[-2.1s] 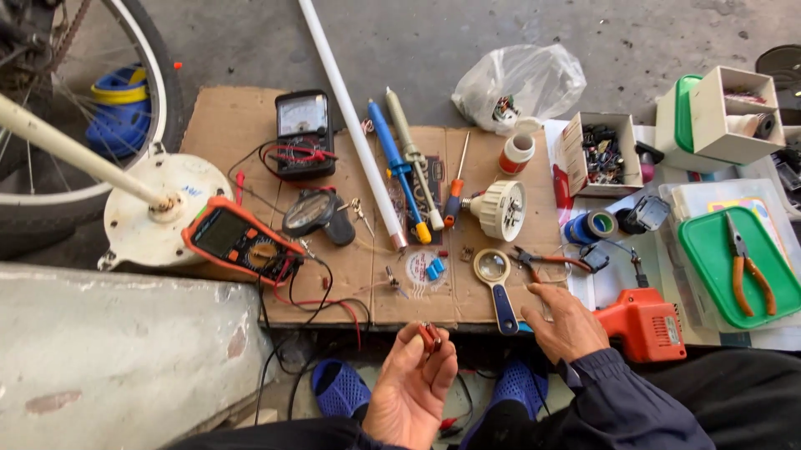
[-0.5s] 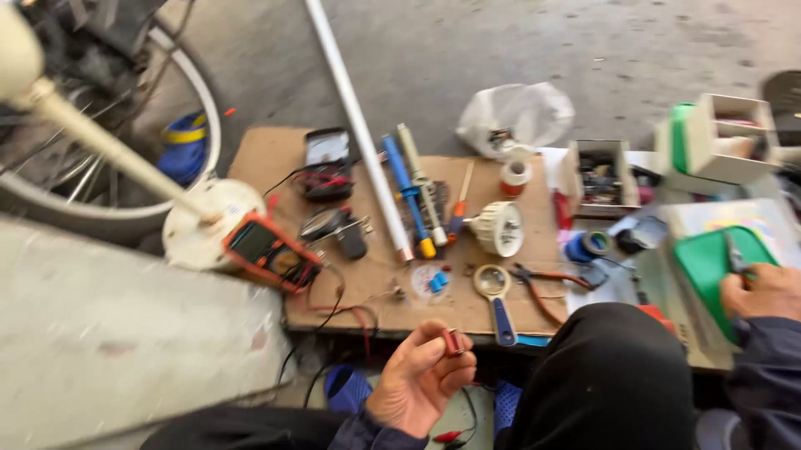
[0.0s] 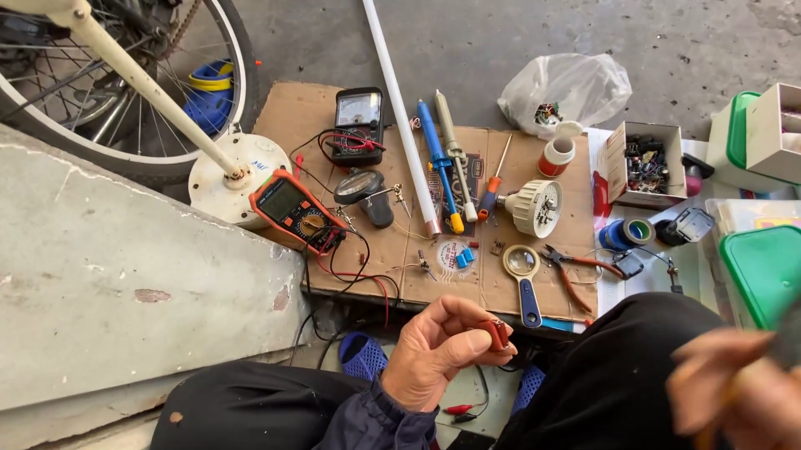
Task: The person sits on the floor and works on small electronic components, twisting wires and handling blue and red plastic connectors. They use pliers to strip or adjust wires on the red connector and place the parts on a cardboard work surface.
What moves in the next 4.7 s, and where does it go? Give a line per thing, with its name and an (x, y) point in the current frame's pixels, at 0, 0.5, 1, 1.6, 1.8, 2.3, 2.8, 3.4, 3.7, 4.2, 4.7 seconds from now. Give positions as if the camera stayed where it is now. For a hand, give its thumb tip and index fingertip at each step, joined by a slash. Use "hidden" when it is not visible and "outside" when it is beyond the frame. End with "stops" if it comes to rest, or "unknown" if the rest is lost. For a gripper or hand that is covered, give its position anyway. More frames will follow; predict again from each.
orange-handled long-nose pliers: (738, 387) (560, 414) (574, 409) (579, 408) (578, 410) (579, 406) (575, 401) (583, 409) (584, 413) (557, 412) (560, 417)
small red capacitor: (493, 336) (478, 344) (484, 348) (481, 353) (482, 356) (484, 356) (480, 354) (483, 360) (487, 359) (487, 349) (490, 353)
small red capacitor: (502, 333) (484, 335) (489, 340) (487, 344) (488, 347) (491, 350) (486, 349) (489, 354) (491, 352) (490, 340) (493, 346)
left hand: (481, 336)/(486, 321) (480, 353)/(475, 329) (486, 356)/(482, 332) (481, 363)/(477, 332) (483, 364)/(478, 335) (484, 362)/(485, 341) (481, 356)/(487, 337) (482, 363)/(490, 345) (487, 366)/(490, 344) (486, 359)/(482, 334) (488, 361)/(485, 336)
right hand: (752, 353)/(753, 337) (538, 424)/(514, 406) (551, 423)/(527, 397) (554, 424)/(544, 427) (558, 426)/(542, 423) (558, 423)/(534, 387) (559, 422)/(540, 375) (563, 429)/(547, 408) (557, 426)/(541, 429) (532, 421)/(508, 410) (532, 427)/(526, 443)

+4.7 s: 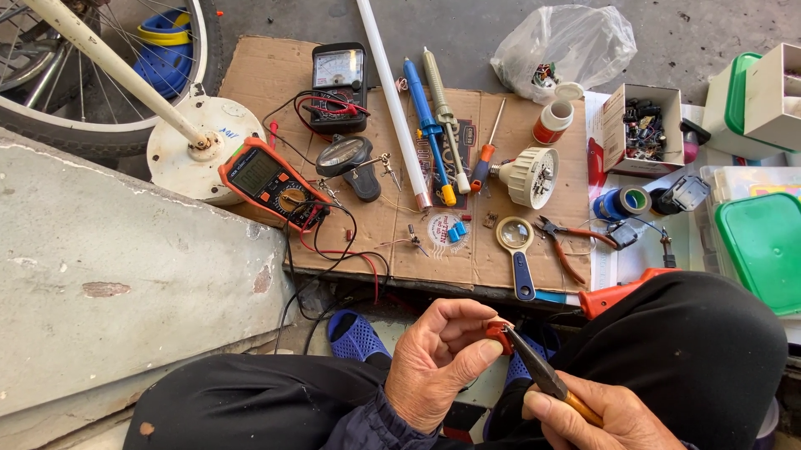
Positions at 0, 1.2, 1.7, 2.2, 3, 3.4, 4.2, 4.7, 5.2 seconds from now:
orange-handled long-nose pliers: (561, 392) (574, 374) (550, 300) (564, 314) (536, 354) (534, 354) (536, 353) (530, 357) (530, 358)
small red capacitor: (497, 336) (472, 326) (473, 259) (481, 255) (474, 246) stops
small red capacitor: (498, 328) (481, 324) (477, 257) (486, 253) (488, 311) (486, 311) (492, 311) (505, 301) (509, 304)
left hand: (494, 345)/(488, 316) (456, 327)/(467, 307) (472, 258)/(471, 249) (480, 251)/(481, 241) (486, 295)/(511, 293) (485, 296)/(509, 294) (481, 294)/(511, 292) (493, 308)/(516, 286) (496, 310)/(521, 291)
right hand: (533, 404)/(526, 420) (548, 385)/(527, 404) (532, 297)/(510, 310) (553, 312)/(524, 316) (526, 362)/(501, 384) (522, 360)/(509, 393) (516, 359)/(510, 386) (514, 362)/(488, 383) (515, 365)/(492, 386)

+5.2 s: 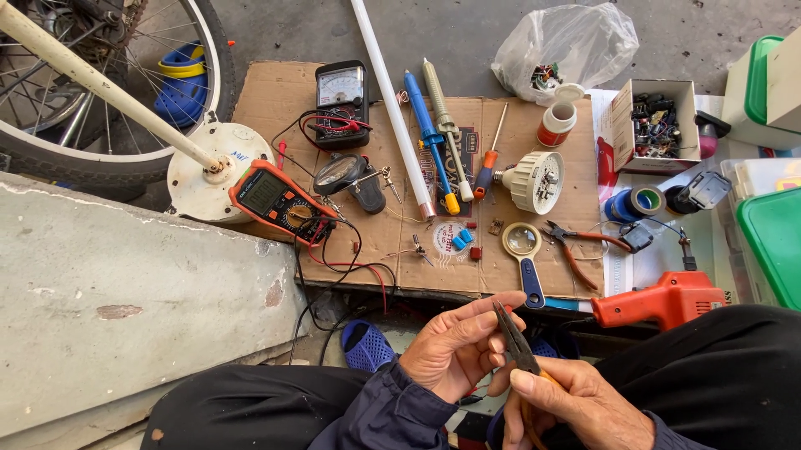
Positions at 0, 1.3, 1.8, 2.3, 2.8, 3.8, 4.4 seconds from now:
orange-handled long-nose pliers: (529, 366) (531, 365) (532, 367) (549, 366) (532, 360) (539, 361) (545, 367)
small red capacitor: (504, 311) (508, 312) (508, 314) (487, 312) (488, 316) (493, 320) (478, 315)
left hand: (490, 319)/(518, 298) (497, 322)/(521, 299) (497, 324)/(514, 299) (477, 309)/(488, 292) (487, 322)/(488, 301) (493, 327)/(496, 314) (468, 314)/(477, 296)
right hand: (513, 374)/(492, 395) (509, 370)/(518, 414) (511, 377)/(504, 425) (531, 376)/(511, 376) (509, 364)/(517, 406) (517, 364)/(518, 396) (525, 372)/(530, 418)

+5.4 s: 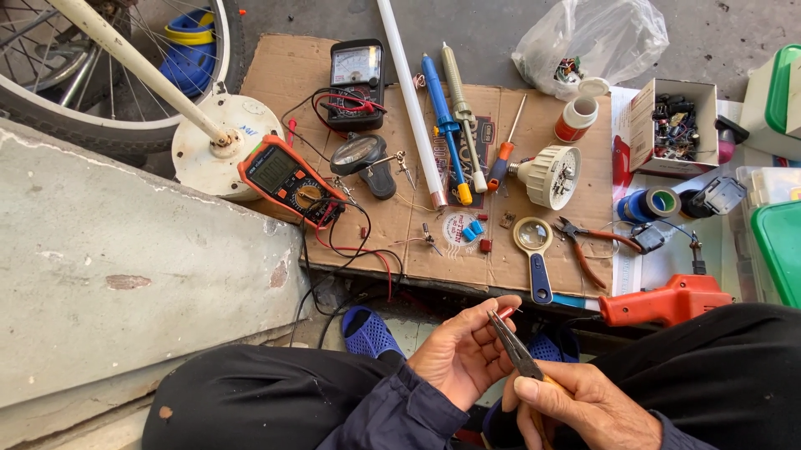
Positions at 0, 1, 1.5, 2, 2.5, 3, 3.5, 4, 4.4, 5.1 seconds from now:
orange-handled long-nose pliers: (531, 373) (513, 360) (506, 345) (504, 342) (513, 351) (517, 354) (521, 358) (568, 343) (550, 380) (560, 414)
small red capacitor: (503, 314) (484, 299) (487, 304) (486, 303) (488, 296) (490, 298) (490, 296) (479, 289) (497, 317) (515, 357)
left hand: (487, 303)/(515, 301) (474, 308)/(478, 287) (478, 305)/(479, 298) (478, 305)/(475, 296) (484, 306)/(479, 295) (489, 308)/(485, 295) (487, 306)/(489, 287) (477, 297)/(483, 268) (485, 317)/(505, 296) (507, 344)/(537, 342)
right hand: (518, 380)/(506, 411) (501, 366)/(476, 400) (492, 348)/(456, 366) (492, 344)/(464, 381) (499, 355)/(486, 395) (500, 358)/(498, 402) (515, 363)/(474, 394) (543, 367)/(520, 325) (538, 396)/(508, 406) (553, 438)/outside

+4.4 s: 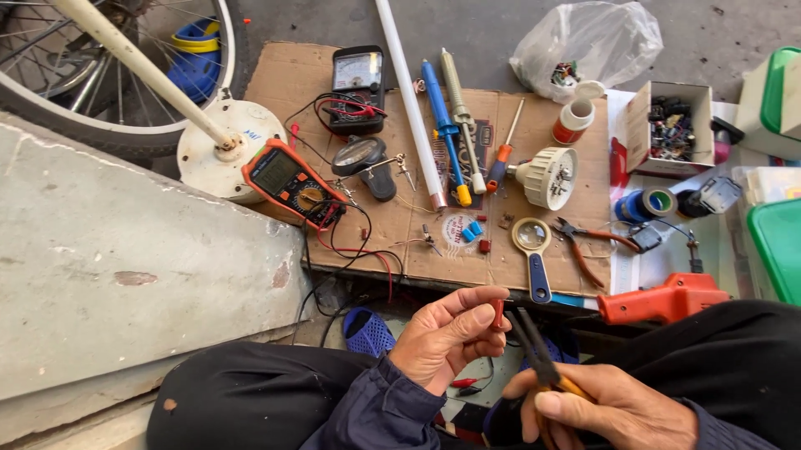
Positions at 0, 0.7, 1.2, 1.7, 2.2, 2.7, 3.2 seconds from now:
orange-handled long-nose pliers: (549, 376) (558, 409) (555, 401) (549, 387) (533, 391) (542, 356) (521, 328)
small red capacitor: (497, 314) (514, 353) (513, 349) (507, 331) (493, 313) (496, 305) (485, 294)
left hand: (485, 313)/(505, 293) (506, 339)/(536, 338) (506, 336)/(534, 340) (499, 321)/(520, 316) (481, 317)/(506, 301) (486, 313)/(496, 293) (483, 297)/(481, 288)
right hand: (537, 392)/(508, 403) (551, 432)/outside (545, 421)/(536, 449) (534, 400)/(541, 435) (522, 409)/(487, 418) (524, 365)/(498, 352) (507, 340)/(506, 315)

